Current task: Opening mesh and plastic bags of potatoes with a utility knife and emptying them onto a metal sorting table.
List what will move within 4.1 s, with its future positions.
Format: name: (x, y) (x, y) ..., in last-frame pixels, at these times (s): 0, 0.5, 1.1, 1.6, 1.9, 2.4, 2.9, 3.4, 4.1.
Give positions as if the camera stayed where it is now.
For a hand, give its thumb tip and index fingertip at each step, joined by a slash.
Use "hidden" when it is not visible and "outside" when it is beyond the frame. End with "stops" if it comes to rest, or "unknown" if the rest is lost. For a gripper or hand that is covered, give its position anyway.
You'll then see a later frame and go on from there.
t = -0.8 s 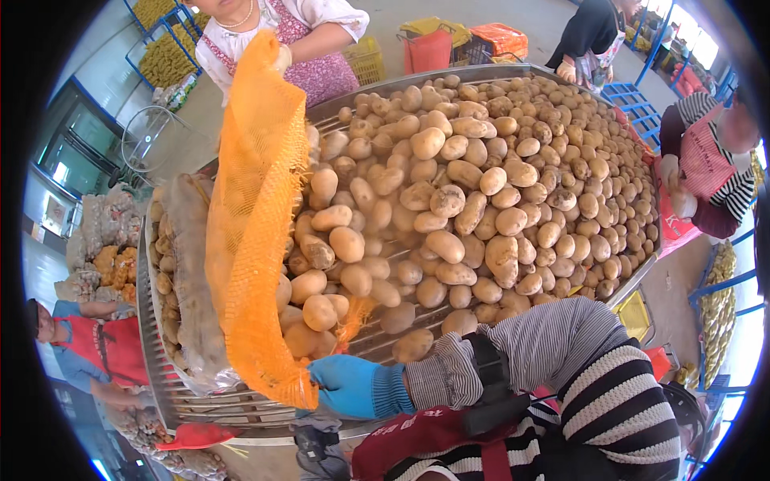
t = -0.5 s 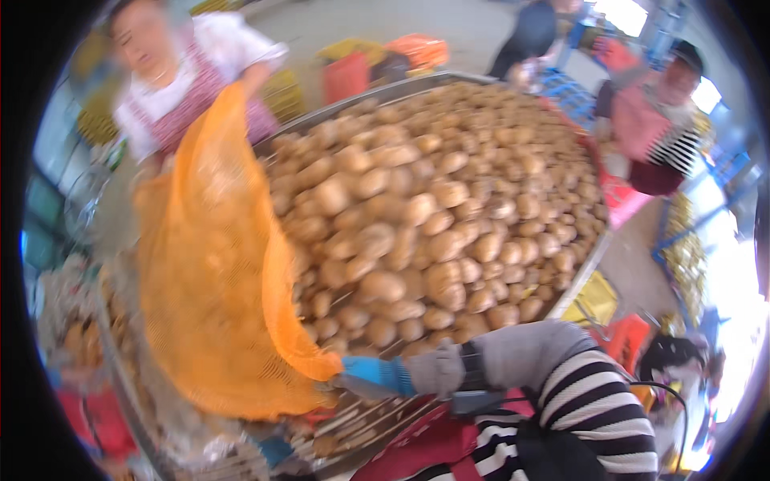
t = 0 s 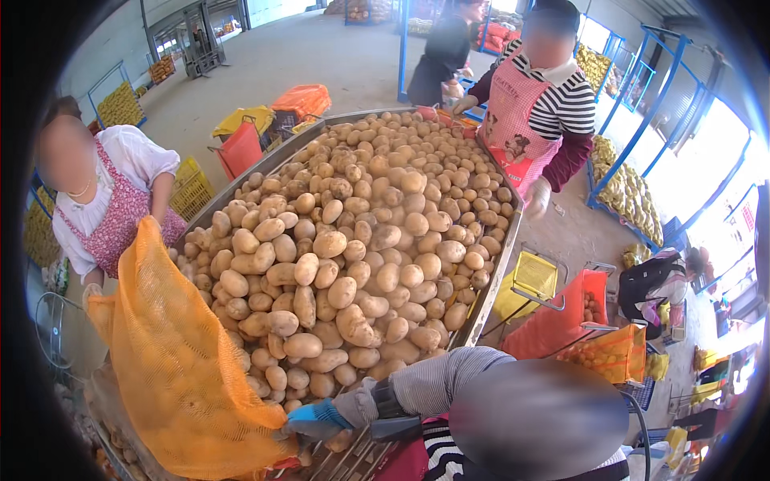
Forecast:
orange mesh bag: (180, 367) (172, 378) (161, 395) (170, 371) (171, 327) (141, 293) (100, 292) (190, 343) (464, 399)
right hand: (283, 436)/(287, 446) (281, 411)/(277, 415) (234, 330)/(228, 325) (274, 387)/(257, 367) (262, 293)/(252, 285) (230, 248)/(217, 256) (178, 276)/(170, 280) (284, 326)/(267, 314) (484, 430)/(503, 382)

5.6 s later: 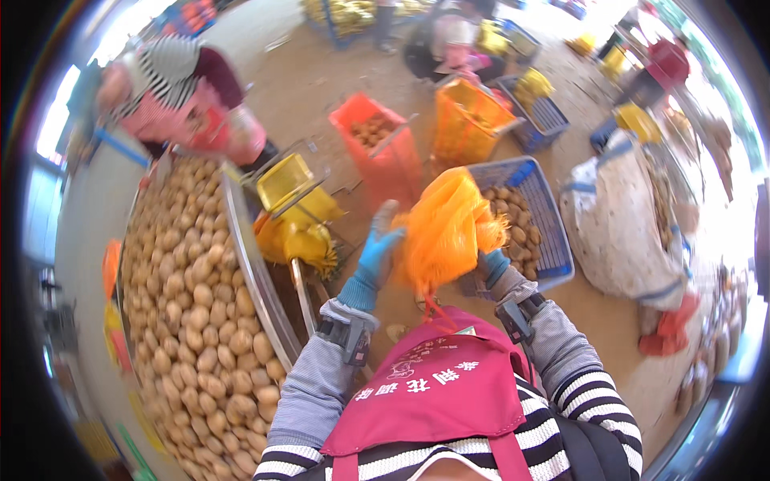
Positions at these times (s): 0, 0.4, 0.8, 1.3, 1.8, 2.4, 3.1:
orange mesh bag: (448, 228) (319, 325) outside (617, 433) (608, 429) (594, 426) outside
left hand: (400, 232)/(405, 213) (367, 324)/(294, 324) (408, 422)/(377, 459) (603, 427)/(619, 416) (590, 414)/(604, 420) (587, 414)/(583, 415) outside
right hand: (465, 227)/(462, 215) (344, 306)/(328, 304) (407, 421)/(390, 434) (403, 472)/(397, 476) (401, 459)/(398, 458) (451, 424)/(439, 425) outside

